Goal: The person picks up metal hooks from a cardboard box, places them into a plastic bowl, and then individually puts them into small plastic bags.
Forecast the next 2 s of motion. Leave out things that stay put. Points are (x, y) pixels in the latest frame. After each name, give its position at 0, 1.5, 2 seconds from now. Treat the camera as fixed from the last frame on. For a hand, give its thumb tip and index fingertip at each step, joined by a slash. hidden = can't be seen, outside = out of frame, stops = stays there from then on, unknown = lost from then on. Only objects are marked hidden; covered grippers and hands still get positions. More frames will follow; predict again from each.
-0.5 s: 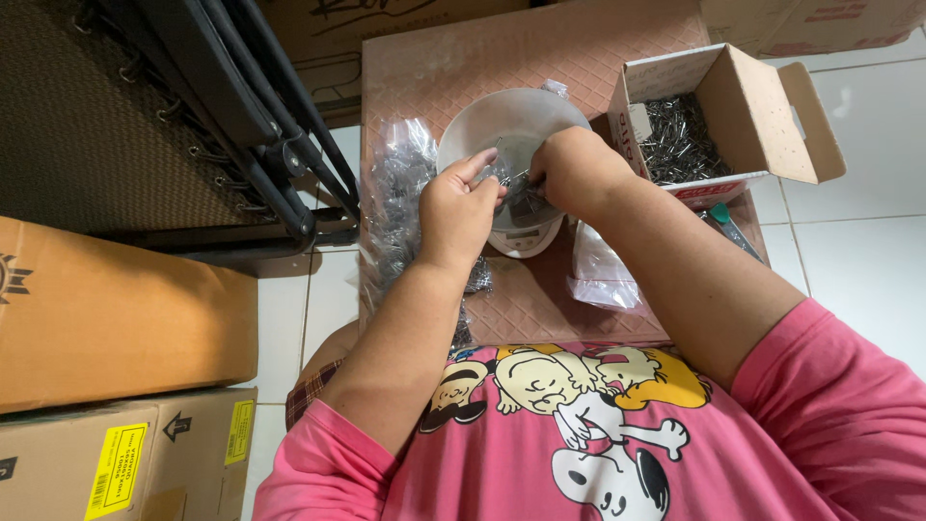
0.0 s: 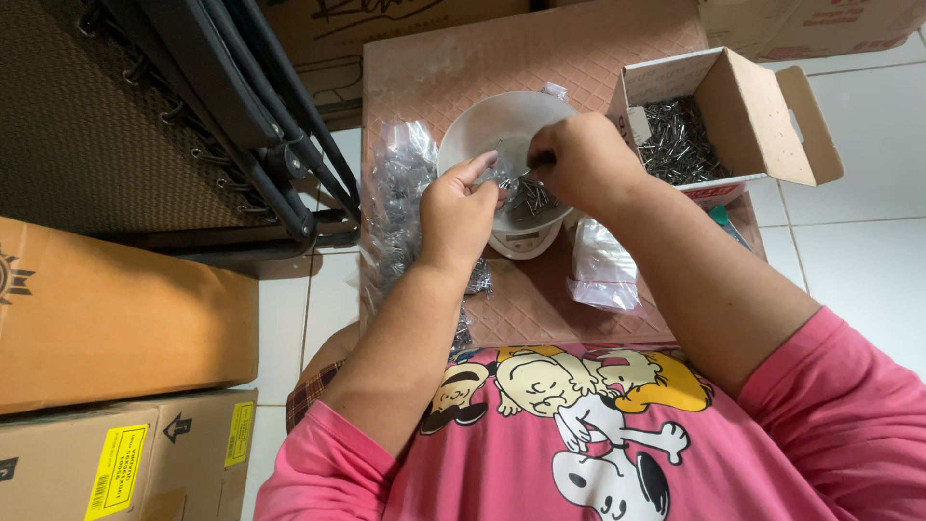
pinch of metal hooks: (540, 162) (528, 185) (539, 163)
right hand: (540, 171)/(531, 161) (546, 191)/(544, 183) (534, 175)/(531, 158)

